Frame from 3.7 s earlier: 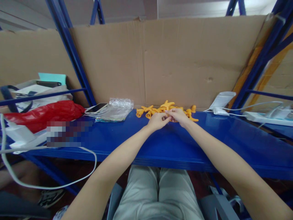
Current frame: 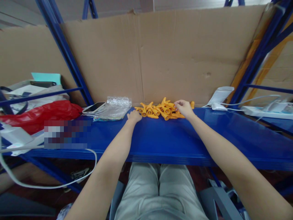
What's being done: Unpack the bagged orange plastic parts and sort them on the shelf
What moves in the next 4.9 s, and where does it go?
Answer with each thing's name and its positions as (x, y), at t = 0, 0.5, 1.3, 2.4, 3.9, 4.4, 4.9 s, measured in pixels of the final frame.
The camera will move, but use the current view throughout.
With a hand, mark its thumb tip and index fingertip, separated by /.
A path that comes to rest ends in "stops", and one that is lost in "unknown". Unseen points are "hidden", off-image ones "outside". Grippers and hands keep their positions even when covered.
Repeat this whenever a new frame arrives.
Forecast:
orange T-handle tool: hidden hidden (143, 107) (143, 108) (161, 96) (156, 94) (158, 105)
left hand: (140, 115)/(140, 113) (135, 115)/(135, 112) (135, 114)/(136, 110) (143, 108)/(142, 111) (162, 107)/(163, 106) (157, 108)/(165, 101) (155, 106)/(158, 104)
right hand: (174, 104)/(174, 104) (174, 105)/(173, 106) (173, 105)/(173, 106) (173, 106)/(171, 107) (162, 102)/(161, 107) (163, 103)/(164, 105) (168, 101)/(165, 102)

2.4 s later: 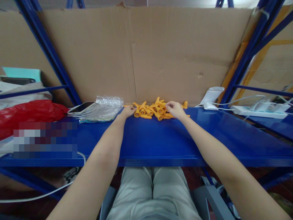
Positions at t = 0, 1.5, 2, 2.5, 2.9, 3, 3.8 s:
orange T-handle tool: (136, 108) (154, 96) (149, 93) (151, 105) stops
orange plastic cap: hidden (154, 107) (155, 105) (160, 105) stops
left hand: (135, 108)/(135, 111) (155, 107)/(155, 106) (150, 108)/(157, 101) (148, 106)/(151, 104) stops
right hand: (166, 106)/(165, 108) (155, 102)/(154, 108) (155, 103)/(157, 105) (161, 101)/(158, 102) (159, 107)/(157, 103) (160, 108)/(158, 103) (161, 101)/(161, 103)

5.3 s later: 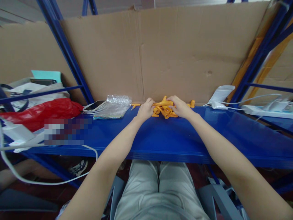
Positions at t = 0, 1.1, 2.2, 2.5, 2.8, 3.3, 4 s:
orange T-handle tool: (157, 105) (153, 100) stops
orange plastic cap: (168, 103) (170, 102) (171, 103) (171, 103) (174, 100) (201, 107) (203, 108)
left hand: (153, 106)/(155, 105) (153, 102)/(156, 99) stops
right hand: (169, 106)/(164, 102) (169, 104)/(166, 99) (173, 106)/(169, 102) (173, 106)/(168, 102) (176, 102)/(173, 97) (199, 109)/(203, 105) (199, 109)/(206, 107)

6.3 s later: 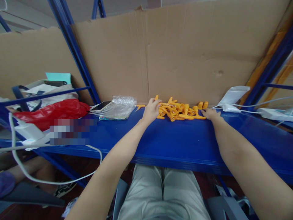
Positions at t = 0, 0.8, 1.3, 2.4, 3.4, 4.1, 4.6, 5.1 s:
orange T-handle tool: (157, 100) (158, 100) (161, 101) (170, 99) (171, 100) (140, 107) (142, 107) (143, 107)
left hand: (158, 105)/(162, 102) (158, 105)/(162, 102) (160, 106)/(165, 103) (175, 116)/(174, 115) (172, 111)/(173, 114) (140, 112)/(142, 112) (140, 109)/(140, 108) (142, 111)/(144, 107)
right hand: (202, 110)/(203, 110) (206, 103)/(203, 103) (179, 98)/(178, 102) (171, 103)/(174, 106) (170, 104)/(170, 107) (162, 116)/(162, 115) (161, 121)/(159, 120) (160, 121)/(159, 120)

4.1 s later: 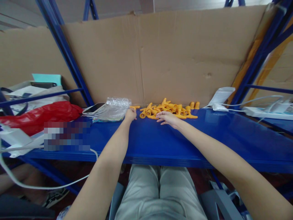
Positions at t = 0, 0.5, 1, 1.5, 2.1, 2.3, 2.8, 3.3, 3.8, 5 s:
orange T-handle tool with cap: (143, 114) (143, 114) (143, 114) (143, 114) (146, 113) (146, 112) (149, 107) (159, 108) (158, 107) (159, 110)
left hand: (135, 113)/(137, 113) (135, 110)/(134, 109) (137, 112)/(139, 108) (137, 117)/(141, 115) (147, 117)/(149, 114) (147, 116)/(148, 113) (149, 107)/(151, 107) (164, 111)/(167, 106) (154, 109)/(157, 107) (150, 114)/(153, 115)
right hand: (156, 117)/(156, 116) (155, 121)/(154, 121) (155, 121)/(153, 121) (154, 121)/(153, 121) (155, 123)/(153, 123) (155, 123)/(153, 123) (156, 111)/(152, 113) (163, 101)/(161, 105) (163, 103)/(160, 106) (164, 112)/(162, 108)

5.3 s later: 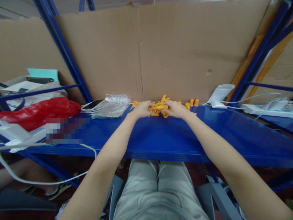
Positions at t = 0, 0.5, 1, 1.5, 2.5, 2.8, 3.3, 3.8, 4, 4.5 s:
left hand: (150, 110)/(152, 110) (153, 107)/(155, 107) (155, 109)/(157, 106) (158, 111)/(155, 109) (157, 109)/(158, 107) (157, 111)/(158, 109) (159, 111)/(161, 109) (162, 115)/(161, 113) (158, 111)/(159, 109) (156, 109)/(158, 107)
right hand: (163, 110)/(161, 106) (164, 110)/(163, 108) (169, 110)/(169, 107) (171, 106)/(168, 105) (167, 108)/(169, 108) (168, 109)/(169, 108) (167, 108)/(168, 109) (166, 111)/(166, 111) (165, 110)/(166, 109) (166, 108)/(166, 108)

